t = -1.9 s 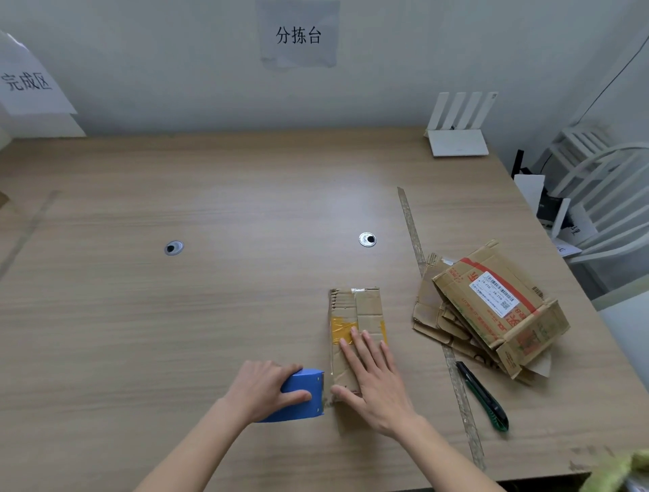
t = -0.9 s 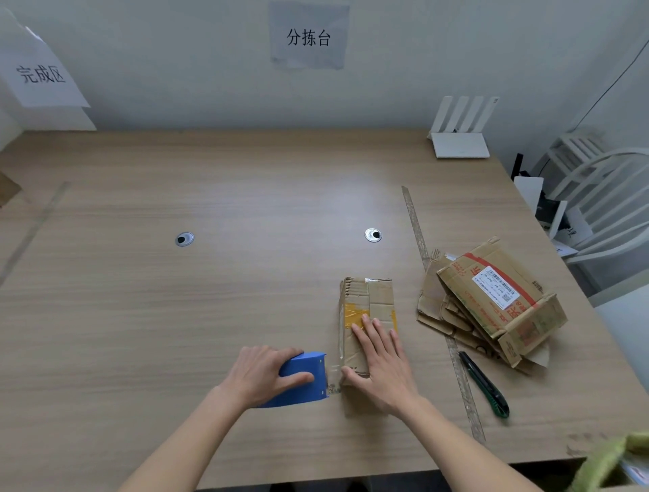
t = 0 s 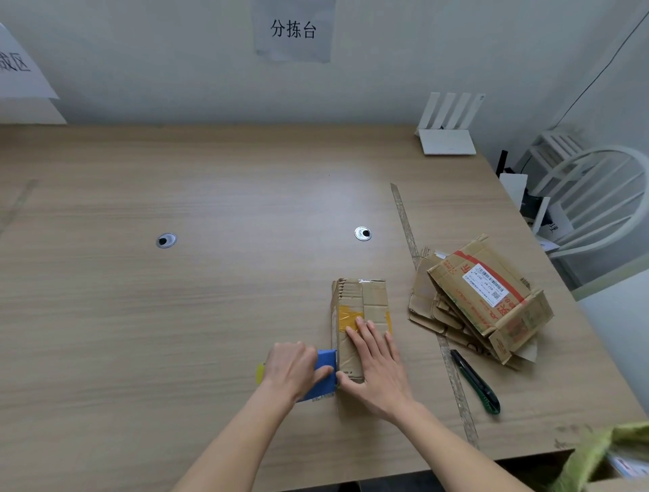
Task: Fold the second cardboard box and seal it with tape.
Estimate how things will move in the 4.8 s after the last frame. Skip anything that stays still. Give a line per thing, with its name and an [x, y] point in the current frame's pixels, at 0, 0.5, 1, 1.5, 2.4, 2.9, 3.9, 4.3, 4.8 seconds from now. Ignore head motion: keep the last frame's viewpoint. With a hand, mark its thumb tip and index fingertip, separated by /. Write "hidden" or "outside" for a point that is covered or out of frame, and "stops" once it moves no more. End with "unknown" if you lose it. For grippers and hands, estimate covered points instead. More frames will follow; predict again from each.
small cardboard box with yellow tape: [362, 331] [361, 332] [356, 333] [359, 335] [360, 334] [359, 330] [350, 328] [349, 314] [347, 317]
blue tape dispenser: [302, 375] [251, 377] [252, 383] [245, 384] stops
left hand: [329, 364]/[303, 363] [271, 385]/[258, 374] [275, 402]/[264, 374] [340, 380]/[334, 341] [358, 382]/[357, 347] [353, 347]/[338, 313] [353, 361]/[342, 310] [361, 358]/[343, 318] [339, 370]/[336, 332]
right hand: [338, 371]/[350, 325] [339, 375]/[350, 331] [333, 364]/[353, 319] [373, 382]/[380, 341] [379, 389]/[373, 343] [369, 348]/[381, 316] [394, 335]/[364, 304] [358, 333]/[352, 307] [363, 338]/[354, 318]

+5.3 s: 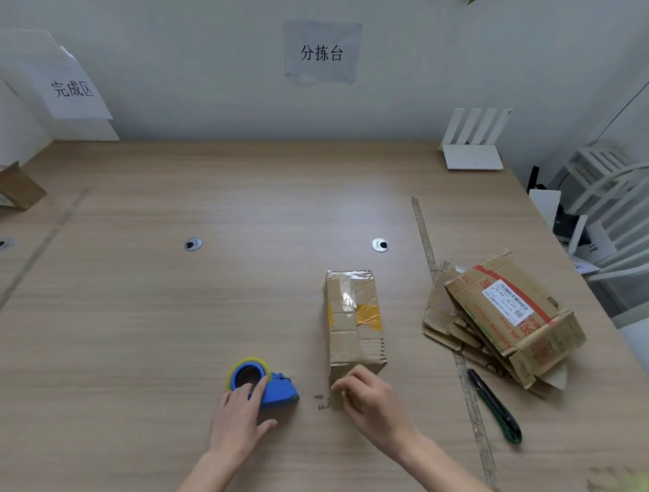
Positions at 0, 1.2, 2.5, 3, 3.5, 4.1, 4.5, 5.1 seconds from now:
blue tape dispenser: [261, 385] [232, 397] [303, 374] [302, 374] [286, 369] [281, 376] [275, 377] [292, 362]
left hand: [274, 454]/[261, 401] [238, 394]/[252, 356] [320, 360]/[317, 338] [314, 359]/[315, 340] [301, 359]/[302, 336] [294, 367]/[294, 347] [290, 365]/[288, 350] [310, 348]/[294, 345]
right hand: [347, 392]/[337, 390] [310, 383]/[311, 390] [387, 354]/[388, 354] [368, 340]/[363, 326] [335, 356]/[347, 317] stops

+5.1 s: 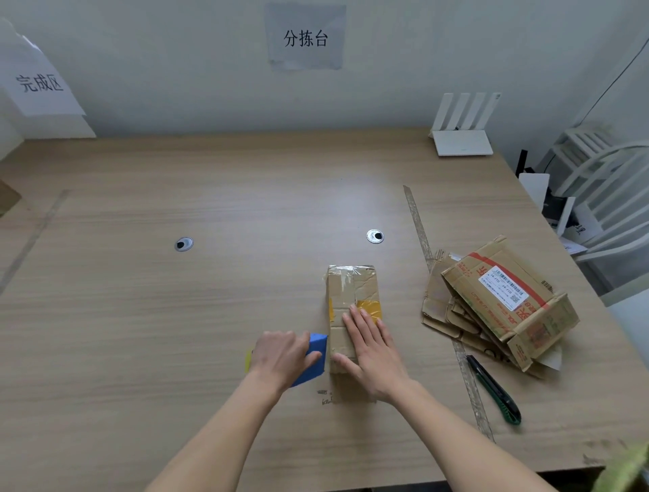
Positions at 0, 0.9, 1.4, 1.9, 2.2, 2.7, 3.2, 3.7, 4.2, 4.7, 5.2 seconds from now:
small cardboard box with yellow tape: [354, 320] [354, 322] [356, 328] [360, 325] [360, 324] [362, 322] [363, 321] [363, 319] [384, 167] [281, 19] outside
blue tape dispenser: [294, 360] [258, 390] [247, 394] [247, 394] [247, 394] [247, 394] [247, 394] [247, 394] hidden hidden hidden
left hand: [311, 345]/[295, 343] [279, 404]/[266, 383] [329, 370]/[319, 335] [345, 373]/[341, 339] [346, 373]/[343, 337] [345, 372]/[343, 337] [352, 370]/[347, 333] [359, 327]/[346, 298] [343, 144]/[352, 183] [314, 31]/[211, 15] outside
right hand: [336, 352]/[348, 310] [331, 368]/[349, 326] [354, 370]/[350, 320] [381, 375]/[367, 323] [389, 368]/[368, 326] [392, 366]/[367, 326] [390, 351]/[371, 323] [376, 301]/[374, 294] [422, 156]/[417, 169] [391, 65]/[358, 52] outside

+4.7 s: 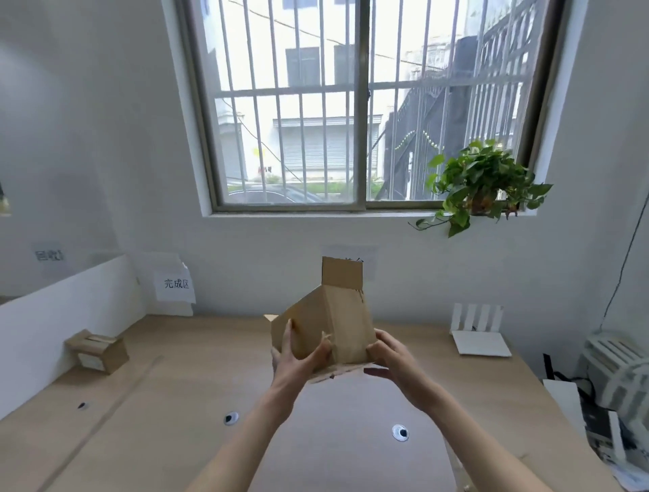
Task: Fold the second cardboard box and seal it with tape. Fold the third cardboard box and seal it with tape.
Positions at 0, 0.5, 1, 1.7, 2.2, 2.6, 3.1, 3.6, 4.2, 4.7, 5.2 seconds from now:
small cardboard box with yellow tape: [322, 327] [211, 301] [82, 309] [32, 346] [21, 368] [24, 365] [47, 363] [66, 363] [66, 363] [66, 363] hidden
left hand: [333, 345]/[294, 317] [198, 332]/[184, 300] [59, 338]/[63, 311] [3, 400]/[9, 369] outside outside [16, 392]/[21, 383] [38, 387]/[42, 379] [43, 385]/[49, 376] [91, 345]/[101, 329] [178, 391]/[202, 357]
right hand: [370, 350]/[357, 337] [249, 324]/[249, 292] [75, 353]/[127, 294] [7, 391]/[65, 322] [7, 397]/[53, 349] [13, 388]/[52, 348] [44, 385]/[77, 352] [76, 383]/[100, 361] [85, 381]/[102, 367] [108, 349]/[113, 336] [229, 423]/[234, 403]

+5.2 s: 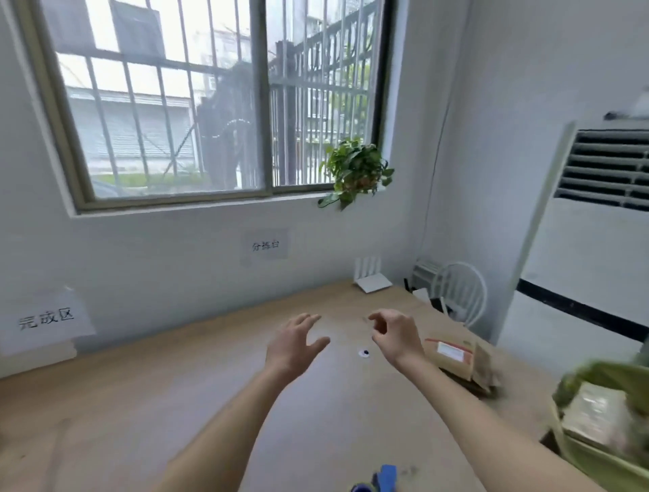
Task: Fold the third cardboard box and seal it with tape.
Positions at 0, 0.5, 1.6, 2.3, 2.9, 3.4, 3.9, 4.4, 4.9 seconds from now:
cardboard box with red stripe and white label: [458, 358] [458, 358] [457, 351] [451, 345] [436, 353] [430, 381] [420, 399] [423, 413] [427, 427]
left hand: [328, 336]/[318, 311] [447, 326]/[438, 306] [452, 337]/[437, 326] [447, 338]/[425, 328] [422, 347]/[401, 345] [419, 382]/[397, 379] [415, 401]/[388, 386] [412, 411]/[404, 404] [419, 428]/[411, 420]
right hand: [378, 335]/[369, 325] [487, 334]/[483, 322] [473, 352]/[488, 346] [464, 337]/[473, 323] [459, 352]/[455, 316] [452, 377]/[442, 340] [438, 389]/[429, 359] [442, 385]/[435, 385] [442, 400]/[439, 394]

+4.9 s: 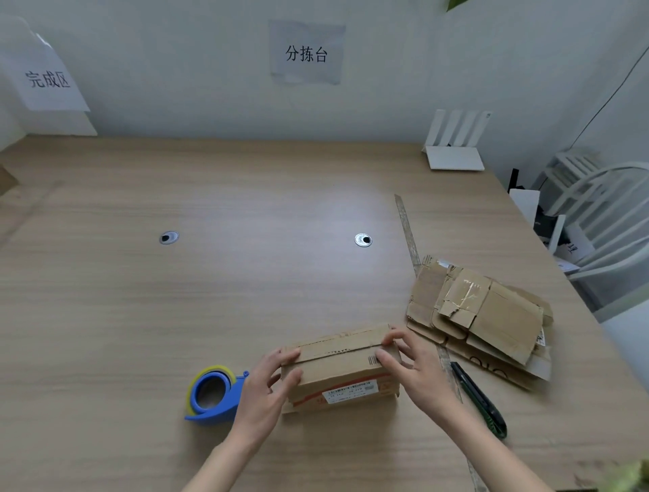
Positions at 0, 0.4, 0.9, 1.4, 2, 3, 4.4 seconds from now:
blue tape dispenser: [216, 396] [216, 396] [216, 396] [213, 402] [234, 383] [372, 368] [370, 374]
cardboard box with red stripe and white label: [341, 369] [339, 375] [330, 374] [328, 379] [331, 381] [348, 381] [362, 379]
left hand: [302, 368]/[301, 351] [314, 402]/[303, 359] [315, 398]/[305, 353] [246, 418]/[228, 383] [251, 362]/[249, 328] [339, 359]/[337, 331] [348, 358]/[344, 332]
right hand: [377, 353]/[382, 342] [379, 374]/[388, 365] [359, 372]/[351, 355] [355, 374]/[348, 355] [347, 378]/[344, 346] [362, 354]/[354, 341] [408, 360]/[408, 365]

